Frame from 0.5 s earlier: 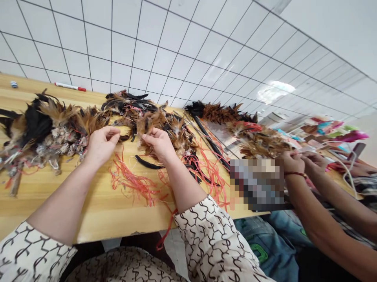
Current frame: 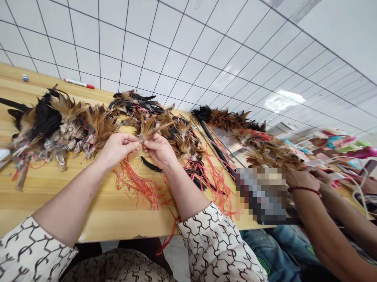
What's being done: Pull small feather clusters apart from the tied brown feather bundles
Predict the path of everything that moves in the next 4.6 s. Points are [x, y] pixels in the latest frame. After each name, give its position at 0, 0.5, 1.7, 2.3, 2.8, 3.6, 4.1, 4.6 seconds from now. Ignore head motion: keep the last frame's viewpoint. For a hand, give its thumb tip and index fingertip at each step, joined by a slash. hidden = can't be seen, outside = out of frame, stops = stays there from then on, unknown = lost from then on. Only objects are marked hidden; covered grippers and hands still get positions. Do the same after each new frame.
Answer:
brown feather cluster: [148, 132] [151, 138] [146, 139] [145, 139] [145, 139] [144, 139] [146, 137] [161, 131]
left hand: [144, 144]/[139, 143] [140, 148]/[137, 147] [136, 153]/[137, 152] [135, 156]/[135, 156] [133, 154]/[135, 153] [135, 157]/[134, 157] [133, 157]/[131, 158] [128, 156]/[129, 158]
right hand: [141, 142]/[147, 141] [137, 140]/[141, 143] [137, 141]/[139, 144] [136, 141]/[139, 144] [136, 141]/[140, 146] [134, 142]/[139, 148] [137, 140]/[140, 145] [150, 132]/[152, 136]

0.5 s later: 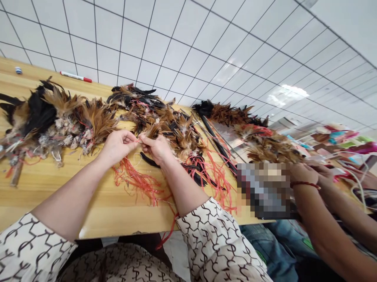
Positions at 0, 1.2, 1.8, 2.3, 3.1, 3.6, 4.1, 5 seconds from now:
brown feather cluster: [151, 132] [145, 133] [144, 134] [145, 133] [144, 134] [146, 132] [161, 126] [146, 140]
left hand: [139, 143]/[137, 143] [135, 148]/[136, 147] [134, 152]/[134, 151] [132, 150]/[134, 149] [134, 153]/[133, 153] [132, 152]/[130, 154] [127, 152]/[128, 153] [122, 156]/[121, 157]
right hand: [136, 135]/[141, 138] [136, 136]/[138, 140] [135, 136]/[138, 139] [135, 136]/[140, 142] [133, 138]/[138, 143] [137, 136]/[140, 140] [150, 127]/[152, 131] [138, 143]/[141, 147]

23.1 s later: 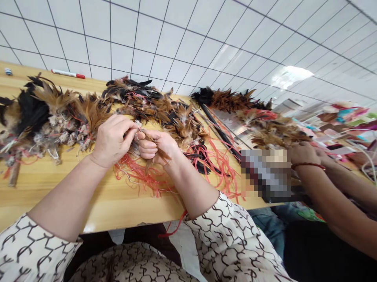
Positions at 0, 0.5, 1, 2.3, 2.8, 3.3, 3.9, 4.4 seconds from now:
brown feather cluster: [147, 138] [146, 138] [148, 133] [137, 135] [142, 137] [138, 135] [144, 134] [144, 134]
brown feather cluster: hidden hidden hidden hidden hidden [173, 132] [168, 138] [165, 110]
short red string: hidden hidden [140, 127] [127, 126] [114, 121] [126, 132] [138, 163] hidden
left hand: [134, 126]/[137, 132] [133, 130]/[135, 134] [133, 129]/[135, 134] [120, 124]/[122, 122] [114, 115]/[110, 112] [127, 128]/[124, 126] [142, 162]/[143, 163] [147, 157]/[144, 156]
right hand: [139, 130]/[143, 136] [138, 132]/[141, 138] [144, 126]/[146, 132] [137, 130]/[139, 139] [151, 132]/[146, 135] [141, 137]/[129, 134] [171, 138]/[166, 138] [161, 119]/[166, 122]

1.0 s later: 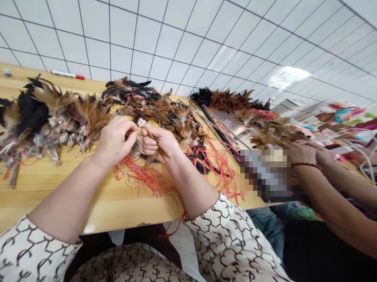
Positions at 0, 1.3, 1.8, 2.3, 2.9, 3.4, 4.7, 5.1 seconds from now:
brown feather cluster: [148, 134] [137, 136] [142, 137] [137, 136] [144, 135] [144, 135] hidden hidden
brown feather cluster: hidden hidden hidden [172, 133] [167, 138] [164, 110] [136, 134] [136, 131]
short red string: [139, 128] [127, 127] [114, 122] [125, 133] [138, 163] hidden hidden hidden
left hand: [133, 130]/[135, 135] [119, 125]/[121, 123] [113, 116]/[110, 113] [126, 129]/[123, 126] [142, 163]/[143, 163] [147, 158]/[144, 156] [135, 134]/[134, 129] [138, 135]/[134, 139]
right hand: [144, 127]/[146, 133] [136, 131]/[138, 139] [150, 133]/[145, 135] [141, 138]/[128, 135] [170, 138]/[165, 138] [160, 119]/[166, 123] [136, 134]/[137, 145] [139, 135]/[137, 143]

